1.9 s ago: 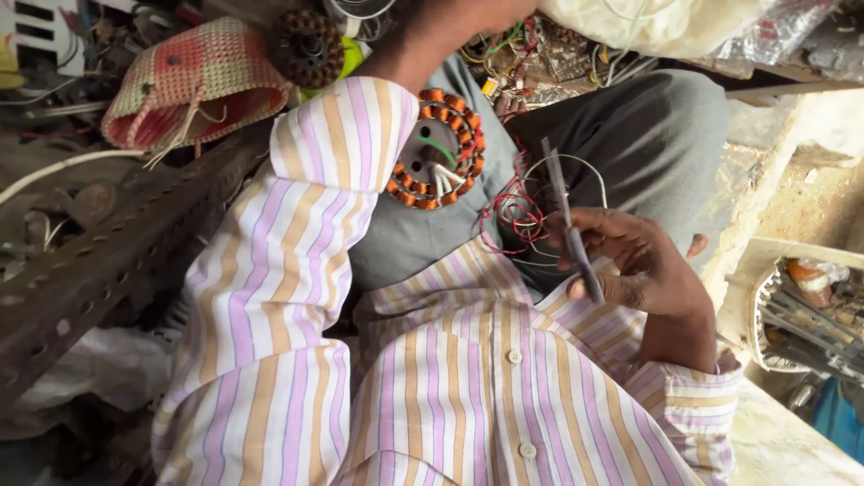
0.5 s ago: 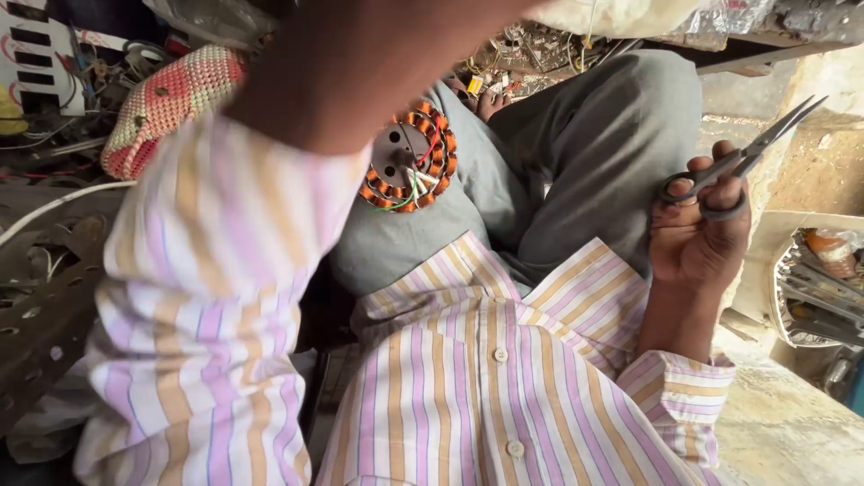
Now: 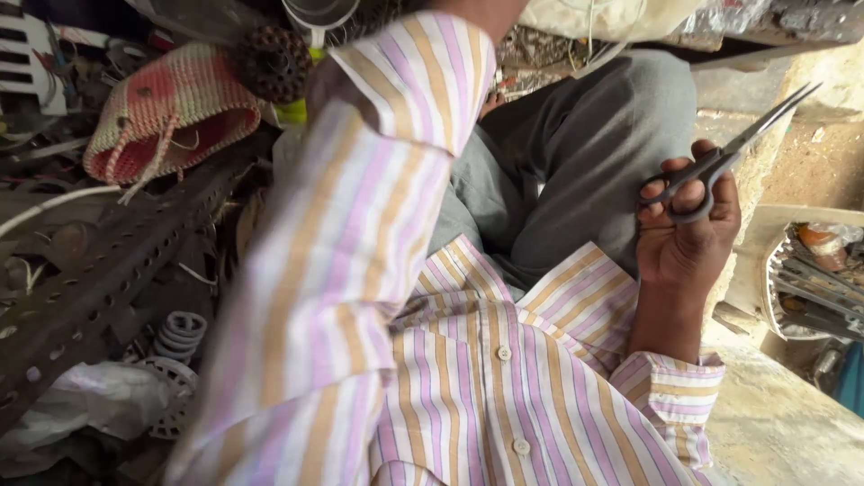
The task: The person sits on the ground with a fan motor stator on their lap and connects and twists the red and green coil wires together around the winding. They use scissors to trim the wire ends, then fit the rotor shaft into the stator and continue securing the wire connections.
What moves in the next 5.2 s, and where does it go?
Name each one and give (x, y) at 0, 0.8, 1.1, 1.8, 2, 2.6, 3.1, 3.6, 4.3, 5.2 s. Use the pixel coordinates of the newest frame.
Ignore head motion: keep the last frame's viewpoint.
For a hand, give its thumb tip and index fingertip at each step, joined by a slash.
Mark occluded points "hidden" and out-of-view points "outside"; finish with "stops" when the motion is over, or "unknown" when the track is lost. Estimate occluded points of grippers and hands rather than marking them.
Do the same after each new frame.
copper-wound fan stator: (396, 156) (396, 156) (389, 136) (380, 136) (379, 133) (371, 132) (384, 141) (373, 144) (371, 138) (379, 149)
grey-handled scissors: (721, 158) (591, 205) (493, 192) (463, 191) (456, 179) (460, 177) (565, 135) (460, 192) (456, 179) (517, 168)
right hand: (698, 184)/(702, 148) (565, 246)/(587, 183) (492, 271)/(486, 192) (461, 267)/(473, 178) (449, 248)/(473, 163) (526, 218)/(478, 184) (522, 202)/(545, 139) (455, 271)/(477, 181) (452, 216)/(475, 175) (479, 228)/(506, 170)

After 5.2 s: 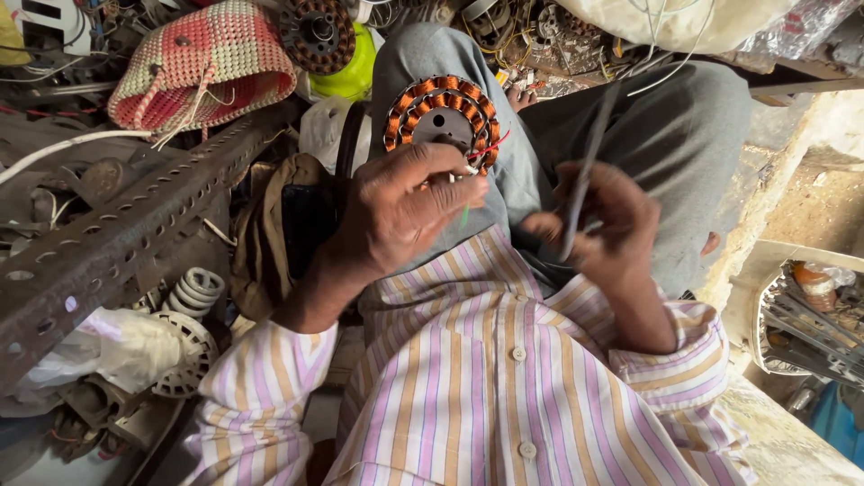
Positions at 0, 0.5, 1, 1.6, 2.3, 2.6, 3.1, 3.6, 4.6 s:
copper-wound fan stator: (440, 131) (434, 130) (437, 125) (437, 127) (557, 85) outside outside outside outside
grey-handled scissors: (587, 169) (516, 208) (519, 204) (637, 172) outside (852, 22) (853, 18) (823, 30) (823, 30)
left hand: (477, 204)/(482, 185) (498, 180)/(491, 164) (476, 180)/(494, 170) (502, 184)/(482, 130) (621, 70)/(610, 39) outside outside outside (662, 24)/outside
right hand: (529, 225)/(562, 170) (490, 261)/(526, 205) (486, 265)/(524, 194) (568, 208)/(613, 162) (797, 127)/(857, 130) (764, 92)/(808, 76) (811, 81)/(830, 69) (791, 11)/outside outside

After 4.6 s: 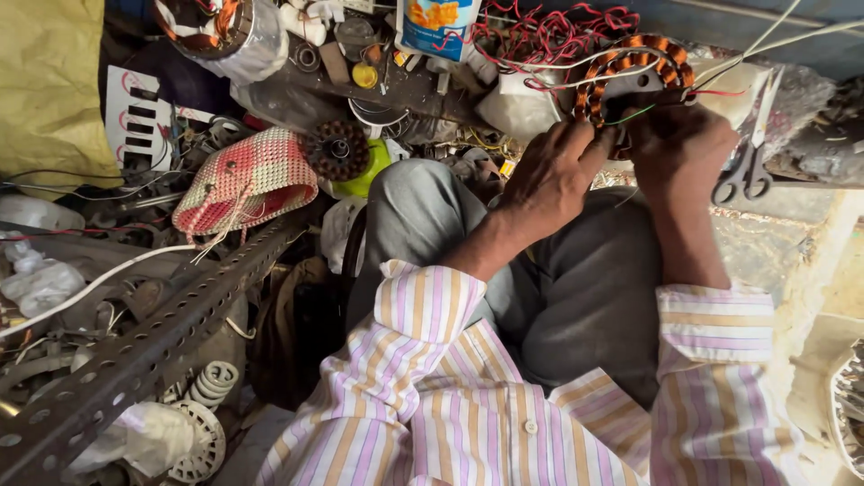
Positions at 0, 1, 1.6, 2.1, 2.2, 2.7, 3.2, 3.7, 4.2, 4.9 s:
copper-wound fan stator: (633, 92) (638, 99) (639, 112) stops
grey-handled scissors: (756, 140) (756, 140) (756, 140) (756, 140) (756, 140) (756, 140) (768, 155) (769, 144) outside (547, 412)
white thread spool: hidden hidden (466, 32) (483, 165) (493, 183) (516, 235) (577, 296) (527, 302) (450, 236) (495, 333)
left hand: (585, 168)/(608, 137) (495, 80)/(509, 60) (455, 44)/(445, 9) (470, 183)/(474, 151) (478, 194)/(483, 164) (497, 239)/(509, 219) (581, 288)/(582, 279) (527, 308)/(550, 257) (469, 239)/(470, 225) (520, 335)/(506, 291)
right hand: (640, 110)/(648, 112) (648, 104)/(660, 108) (599, 178)/(622, 160) (566, 216)/(557, 222) (575, 224)/(568, 223) (729, 278)/(727, 281) (746, 191)/(771, 166) (762, 186)/(779, 158) (804, 250)/outside (540, 463)/(503, 403)

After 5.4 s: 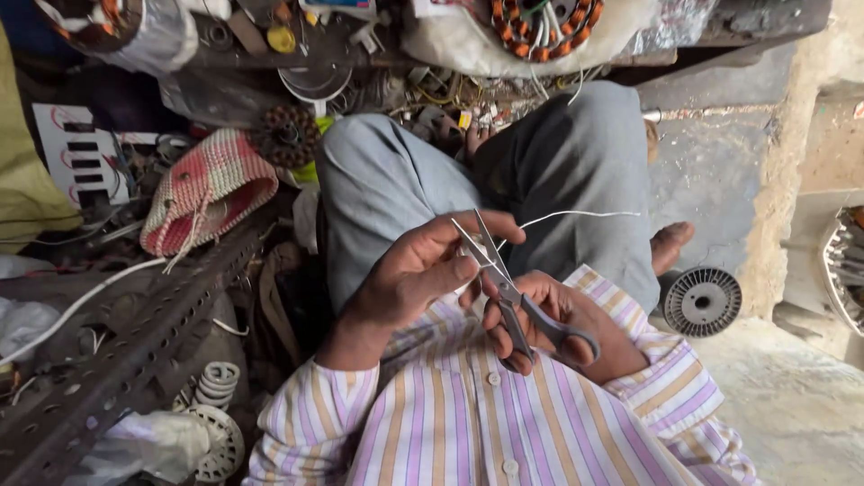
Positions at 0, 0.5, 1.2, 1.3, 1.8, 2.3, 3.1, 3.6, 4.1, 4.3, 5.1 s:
grey-handled scissors: (509, 290) (497, 299) (710, 71) (703, 54) (710, 13) outside stops
white thread spool: (467, 267) (440, 257) (404, 244) (397, 238) (353, 219) (429, 195) hidden hidden hidden outside outside
cut length of white thread: hidden (456, 212) (432, 185) (425, 170) (387, 158) (472, 122) (598, 82) (601, 83) (604, 109) (588, 152) (568, 101)
small grey sandpaper scrap: hidden hidden hidden hidden hidden hidden hidden hidden hidden (528, 76) (555, 141)
left hand: (470, 255)/(504, 239) (460, 272)/(464, 271) (431, 208)/(428, 218) (416, 190)/(421, 206) (356, 171)/(371, 191) (449, 147)/(458, 169) outside (423, 10)/outside unknown
right hand: (590, 351)/(490, 319) (501, 354)/(471, 279) (710, 71)/(723, 53) (717, 34)/(728, 27) (717, 41)/(727, 29) (523, 168)/(518, 134) (614, 127)/(629, 124) (612, 138)/(628, 131) (658, 139)/(653, 125) (644, 215)/(638, 194) (569, 149)/(562, 136)

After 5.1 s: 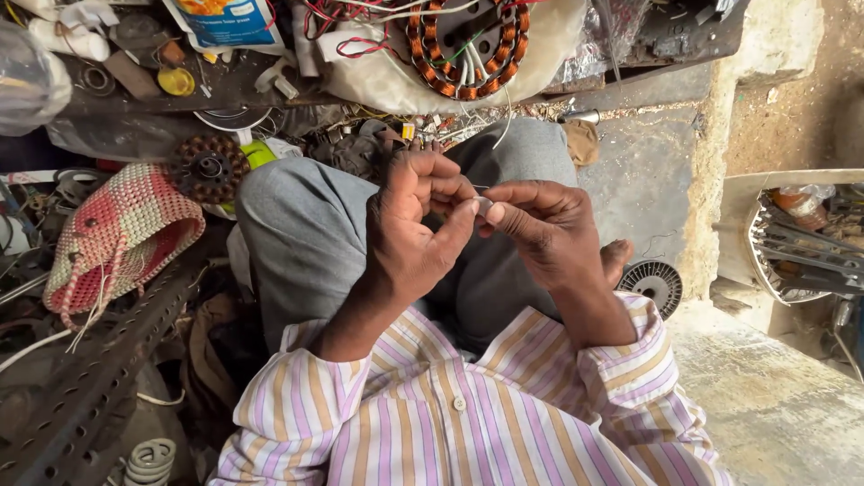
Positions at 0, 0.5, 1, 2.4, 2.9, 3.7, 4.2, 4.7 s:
copper-wound fan stator: (468, 39) (468, 39) (468, 39) (543, 236) stops
cut length of white thread: (483, 188) (486, 190) (508, 198) stops
small grey sandpaper scrap: (482, 207) (471, 185) (459, 161) hidden hidden hidden hidden hidden
left hand: (472, 202)/(451, 169) (476, 211)/(471, 199) (452, 181)/(449, 163) (529, 301)/(539, 281) (534, 285)/(551, 267) (539, 274)/(550, 243) (547, 273)/(561, 241) (549, 261)/(569, 239)
right hand: (496, 211)/(489, 197) (497, 195)/(493, 176) (507, 82)/(519, 48) (548, 294)/(563, 291) (553, 289)/(555, 271) (549, 284)/(551, 264) (569, 278)/(557, 263) (561, 284)/(560, 274)

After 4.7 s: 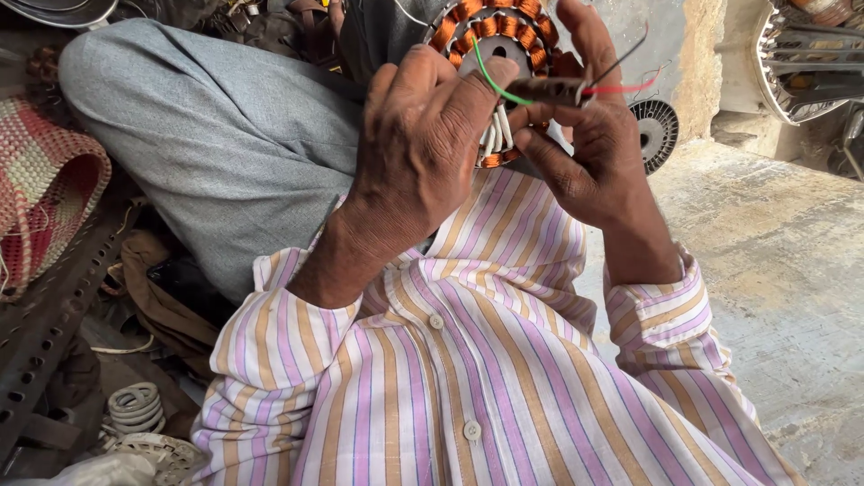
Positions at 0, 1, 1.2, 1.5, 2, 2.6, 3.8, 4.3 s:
copper-wound fan stator: (493, 73) (498, 87) (497, 85) (497, 83) (492, 84) (493, 92) (171, 120) (170, 125)
left hand: (491, 103)/(508, 58) (481, 141)/(489, 98) (481, 142)/(486, 96) (485, 143)/(490, 102) (476, 141)/(487, 124) (470, 147)/(462, 120) (215, 174)/(190, 166) (227, 180)/(191, 170)
right hand: (513, 134)/(509, 121) (508, 152)/(511, 136) (496, 152)/(519, 143) (496, 140)/(514, 132) (486, 145)/(504, 146) (487, 153)/(507, 150) (232, 165)/(214, 139) (233, 169)/(216, 141)

